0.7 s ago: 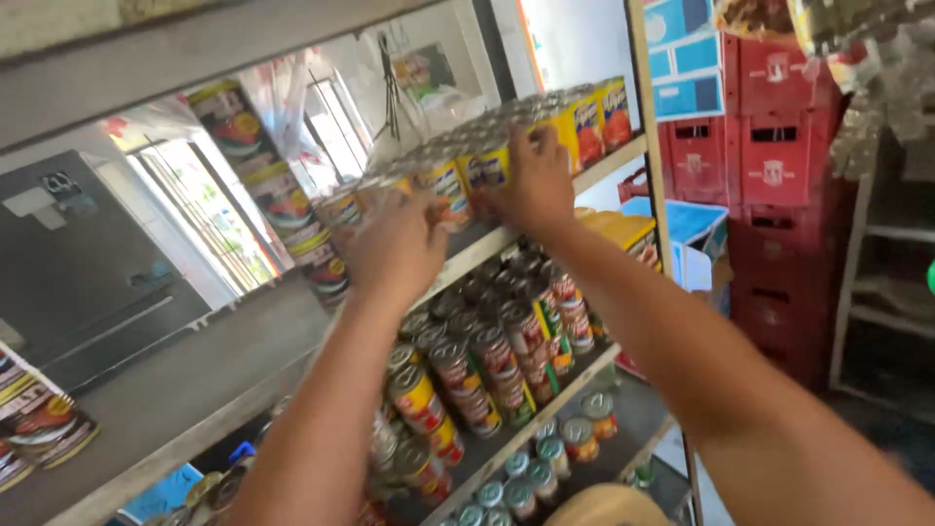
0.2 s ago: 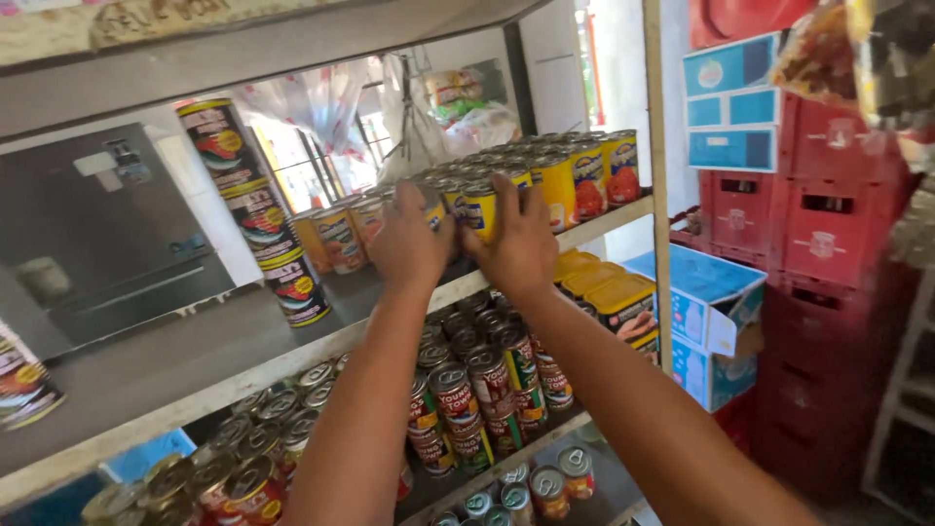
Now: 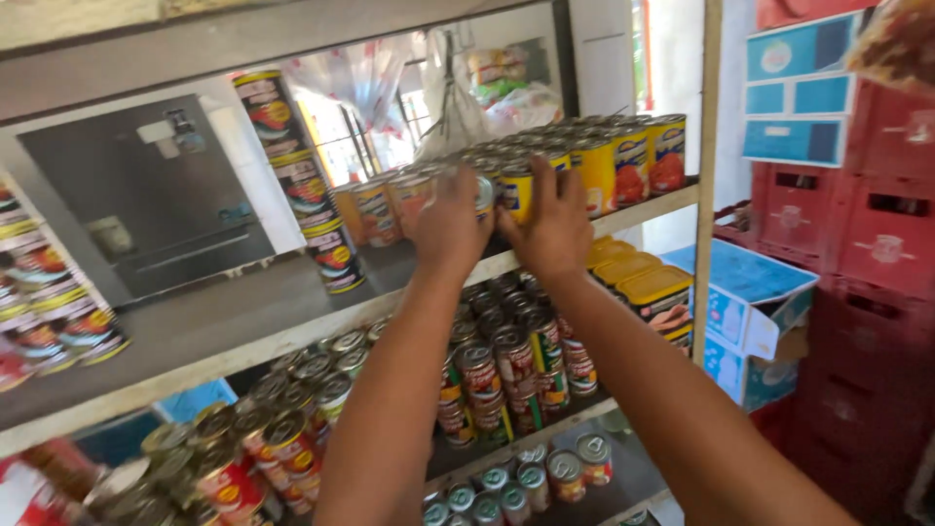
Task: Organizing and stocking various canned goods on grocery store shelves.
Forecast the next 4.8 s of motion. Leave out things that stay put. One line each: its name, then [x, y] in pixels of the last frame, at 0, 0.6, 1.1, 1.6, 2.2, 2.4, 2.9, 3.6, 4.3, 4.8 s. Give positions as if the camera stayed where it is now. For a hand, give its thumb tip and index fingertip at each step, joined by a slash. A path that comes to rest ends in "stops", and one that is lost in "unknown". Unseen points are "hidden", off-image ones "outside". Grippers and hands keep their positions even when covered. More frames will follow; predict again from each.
yellow Argentina can with orange picture: [472, 197] [359, 222] outside outside outside outside [2, 354] stops
yellow Argentina corned beef can: [517, 196] [526, 160] outside outside outside outside hidden hidden hidden hidden
yellow Argentina corned beef can: hidden hidden hidden hidden hidden hidden [498, 197] [498, 197] [488, 197] [471, 182]
yellow Argentina corned beef can: hidden hidden hidden hidden hidden hidden [537, 190] [537, 190] [527, 194] [514, 173]
left hand: [491, 211]/[469, 177] [338, 271]/[319, 234] outside outside outside outside outside [489, 202]/[467, 151] [513, 204]/[475, 171] [494, 193]/[457, 150]
right hand: [500, 214]/[536, 160] [505, 186]/[543, 140] outside outside outside outside outside [532, 177]/[559, 128] [517, 200]/[539, 164] [502, 185]/[527, 148]

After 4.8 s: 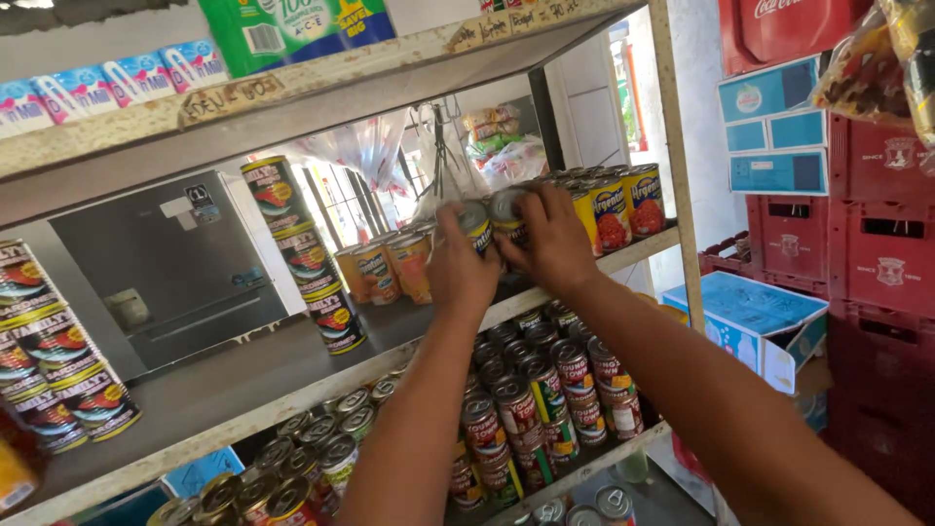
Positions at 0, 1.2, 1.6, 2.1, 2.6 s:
yellow Argentina corned beef can: [472, 232] outside outside outside outside
yellow Argentina corned beef can: [510, 222] [22, 313] outside [81, 405] [69, 409]
left hand: [493, 241]/[457, 206] outside outside outside outside
right hand: [499, 234]/[519, 201] outside outside outside outside

